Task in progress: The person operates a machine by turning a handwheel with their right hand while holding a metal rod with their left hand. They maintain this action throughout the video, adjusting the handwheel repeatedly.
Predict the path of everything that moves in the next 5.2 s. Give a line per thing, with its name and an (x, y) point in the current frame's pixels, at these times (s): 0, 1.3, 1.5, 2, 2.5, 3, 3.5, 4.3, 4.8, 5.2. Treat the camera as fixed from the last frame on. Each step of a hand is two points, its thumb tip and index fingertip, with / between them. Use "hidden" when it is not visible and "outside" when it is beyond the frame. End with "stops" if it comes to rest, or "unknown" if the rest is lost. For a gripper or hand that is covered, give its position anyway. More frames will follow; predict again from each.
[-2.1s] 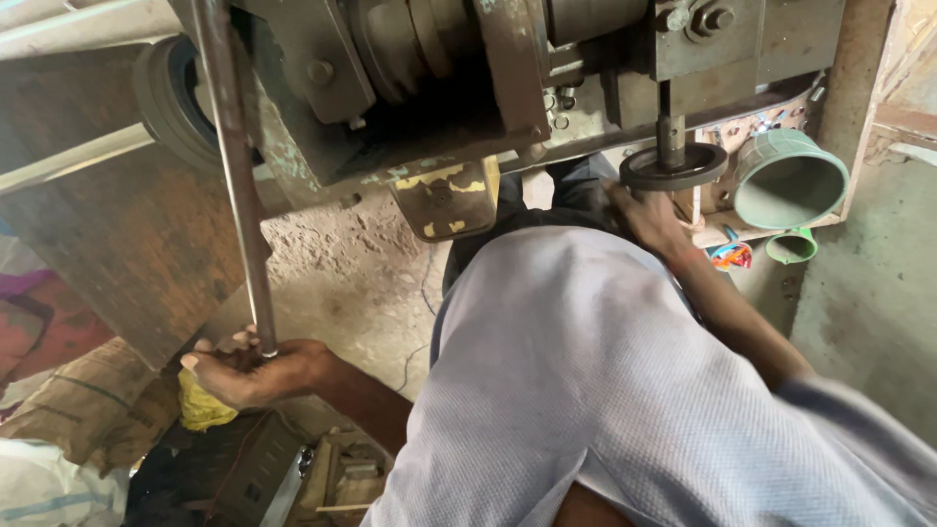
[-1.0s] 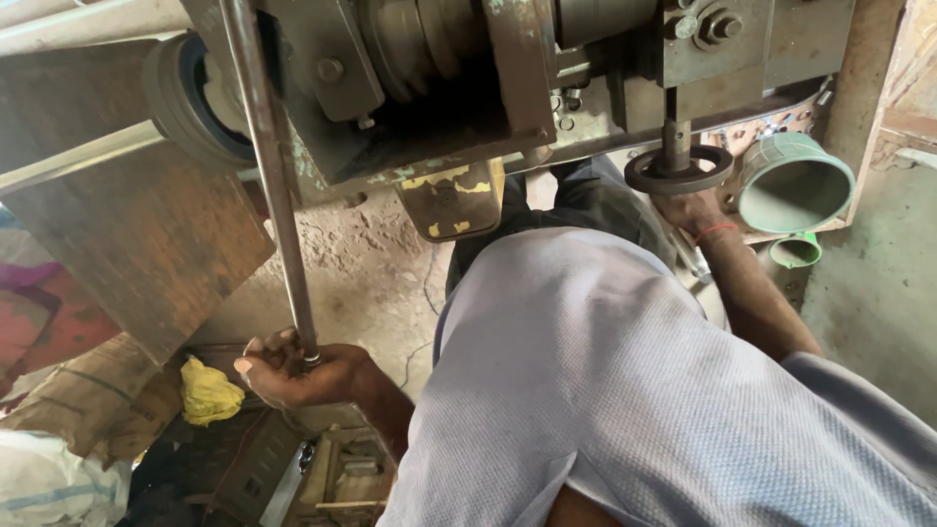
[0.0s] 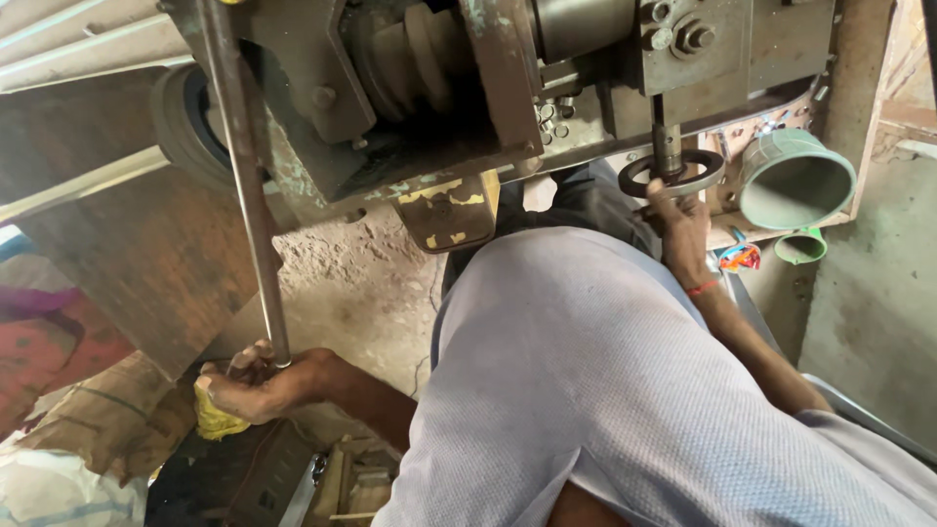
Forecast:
left hand: (200, 386)/(206, 359) (232, 369)/(203, 370) (230, 380)/(210, 364) (226, 373)/(205, 364) (223, 384)/(200, 366) (200, 384)/(212, 353) (243, 383)/(255, 343) (190, 387)/(198, 356) (201, 385)/(207, 350) (201, 384)/(208, 350)
right hand: (657, 186)/(647, 197) (764, 162)/(709, 190) (766, 160)/(719, 192) (767, 154)/(715, 187) (664, 188)/(664, 197) (632, 223)/(633, 238) (655, 189)/(653, 179) (662, 182)/(658, 173) (750, 154)/(705, 178) (761, 148)/(702, 182)

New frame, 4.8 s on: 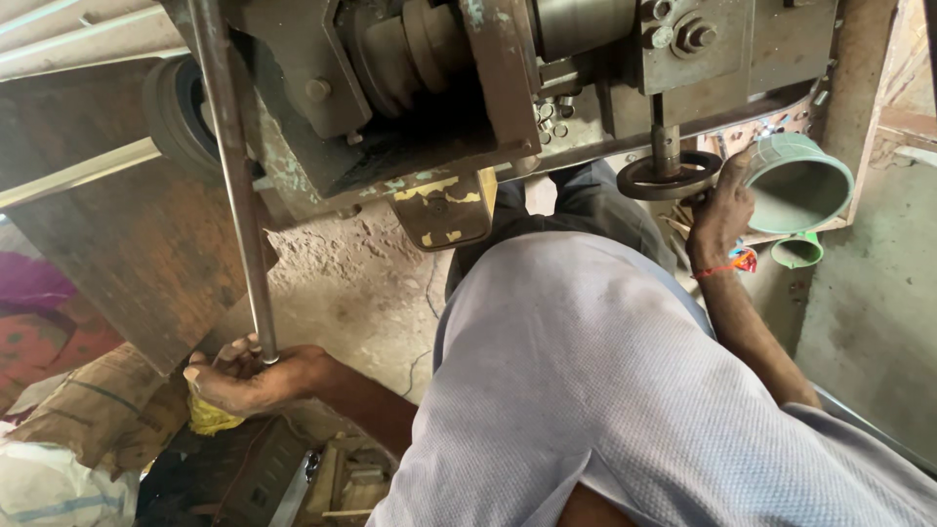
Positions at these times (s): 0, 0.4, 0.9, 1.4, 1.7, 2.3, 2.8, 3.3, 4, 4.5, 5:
long steel lever rod: (239, 180) (237, 182) (234, 183) (240, 187) (239, 193) (257, 190) (260, 187) (237, 177) stops
left hand: (192, 385)/(198, 349) (192, 384)/(199, 349) (208, 383)/(191, 358) (193, 393)/(196, 353) (192, 389)/(197, 352) (275, 352)/(228, 375) (268, 350)/(242, 354) (242, 342)/(191, 362) (188, 385)/(200, 350) (189, 382)/(203, 351) (241, 358)/(201, 372)
right hand: (747, 156)/(702, 180) (757, 150)/(698, 183) (758, 148)/(698, 175) (741, 159)/(697, 172) (637, 200)/(631, 185) (666, 185)/(658, 176) (651, 185)/(643, 176) (679, 210)/(660, 205) (758, 157)/(708, 181) (760, 144)/(713, 180) (694, 176)/(687, 181)

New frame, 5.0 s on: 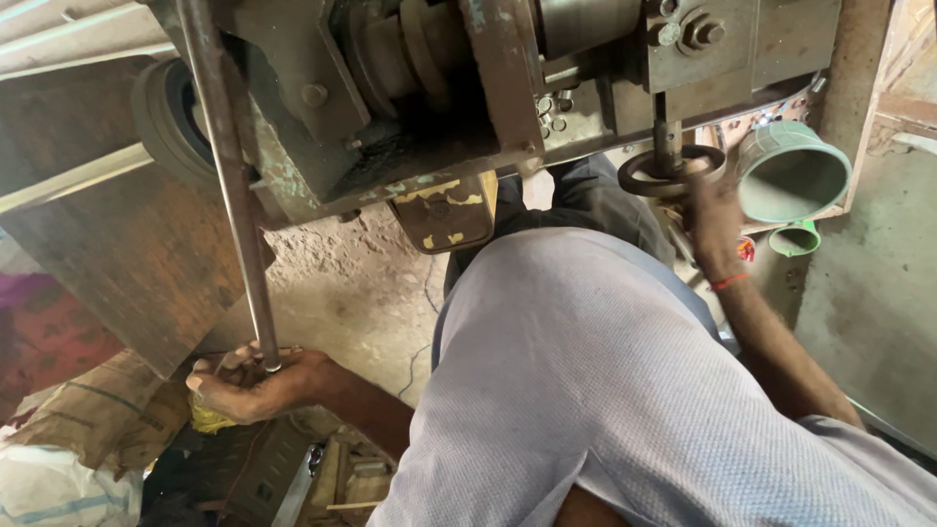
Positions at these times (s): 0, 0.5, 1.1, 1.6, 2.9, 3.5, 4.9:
long steel lever rod: (236, 184) (230, 189) (227, 187) (239, 187) (236, 189) (253, 192) (236, 196)
left hand: (242, 365)/(202, 380) (219, 362)/(176, 382) (188, 393)/(195, 363) (248, 348)/(201, 384) (200, 393)/(207, 357) (269, 357)/(239, 380) (247, 350)/(207, 382)
right hand: (696, 170)/(688, 175) (659, 214)/(641, 200) (654, 213)/(640, 217) (710, 164)/(679, 178) (615, 193)/(612, 194) (677, 182)/(671, 167) (761, 136)/(708, 155)

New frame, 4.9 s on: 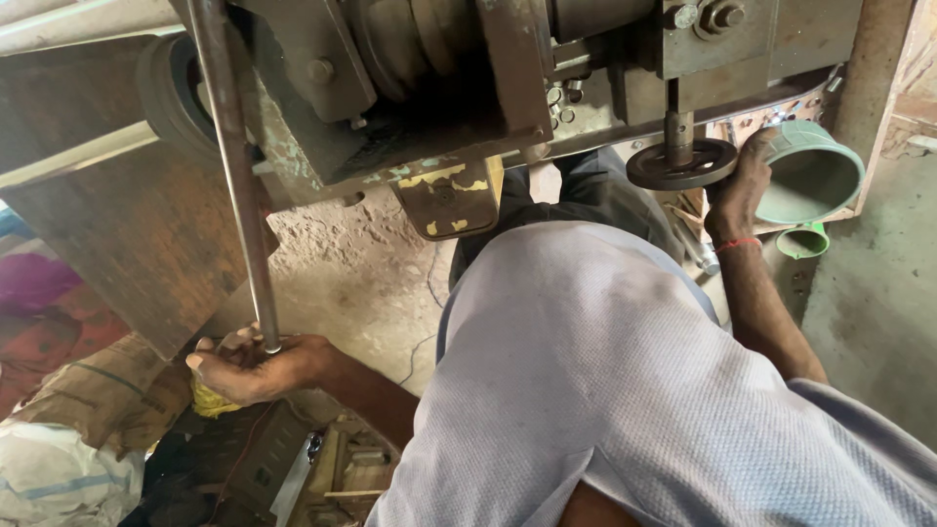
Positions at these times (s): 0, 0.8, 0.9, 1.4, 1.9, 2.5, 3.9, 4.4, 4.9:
left hand: (247, 333)/(205, 363) (201, 372)/(208, 348) (195, 372)/(203, 347) (197, 369)/(202, 342) (243, 342)/(206, 363) (197, 368)/(214, 336) (199, 365)/(210, 336) (197, 367)/(219, 336) (212, 369)/(215, 334)
right hand: (777, 133)/(721, 152) (708, 201)/(687, 194) (647, 210)/(641, 203) (646, 207)/(637, 198) (716, 163)/(686, 177) (781, 131)/(742, 158) (643, 205)/(645, 198) (723, 160)/(686, 171) (781, 130)/(735, 164)

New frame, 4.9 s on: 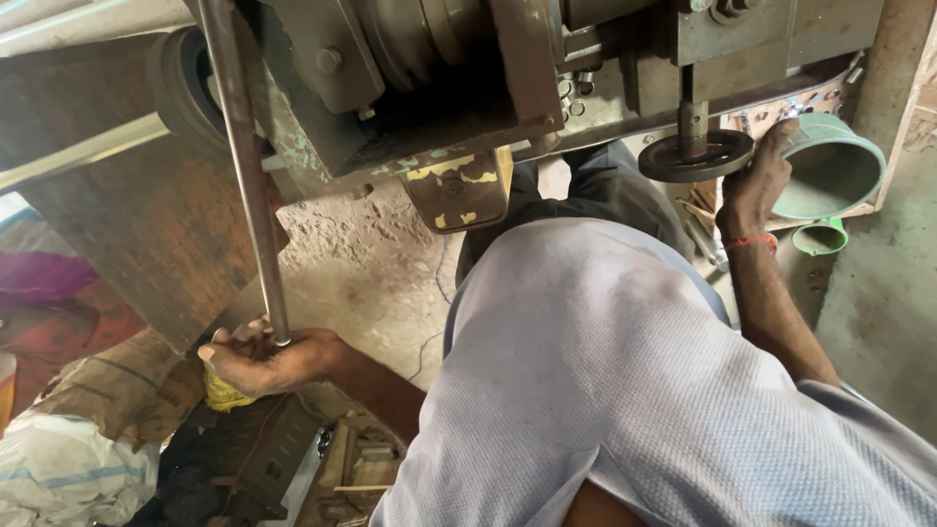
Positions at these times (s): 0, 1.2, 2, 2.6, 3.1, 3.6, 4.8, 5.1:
left hand: (219, 363)/(223, 329) (238, 366)/(230, 337) (234, 359)/(215, 346) (213, 363)/(226, 327) (216, 368)/(222, 333) (212, 363)/(214, 337) (206, 360)/(233, 330) (206, 358)/(231, 326)
right hand: (797, 125)/(749, 160) (670, 174)/(666, 169) (688, 172)/(670, 178) (801, 122)/(760, 155) (659, 183)/(676, 165) (639, 197)/(646, 207) (668, 166)/(669, 163) (773, 141)/(723, 152)

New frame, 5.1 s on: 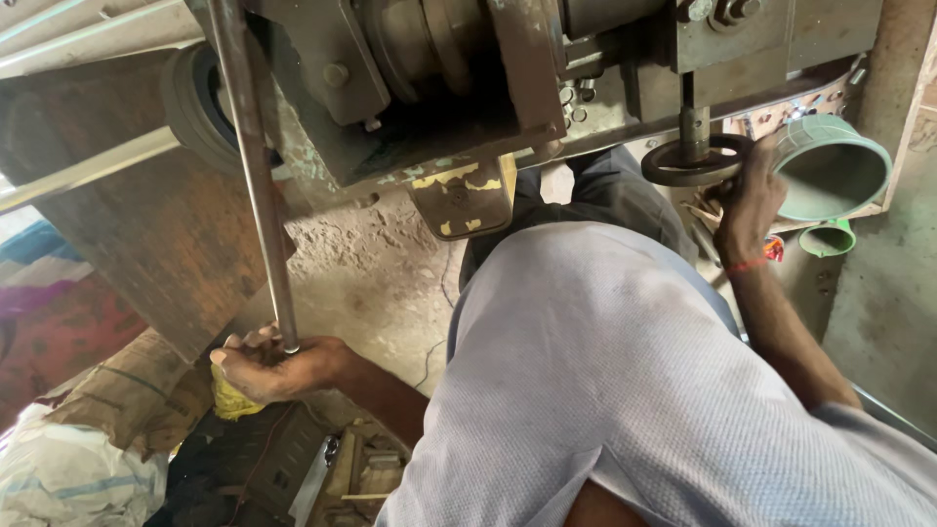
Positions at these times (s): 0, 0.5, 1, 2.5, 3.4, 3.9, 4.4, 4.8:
long steel lever rod: (259, 174) (257, 179) (258, 179) (263, 176) (262, 186) (255, 191) (258, 195) (258, 203)
left hand: (215, 364)/(239, 334) (216, 365)/(241, 334) (218, 369)/(237, 335) (222, 364)/(242, 337) (213, 369)/(239, 336) (213, 372)/(234, 341) (257, 346)/(226, 360) (267, 348)/(231, 377)
right hand: (771, 145)/(722, 157) (797, 128)/(754, 170) (767, 142)/(731, 181) (651, 193)/(650, 196) (795, 137)/(740, 168) (786, 130)/(727, 149) (674, 183)/(669, 175) (661, 200)/(657, 191)

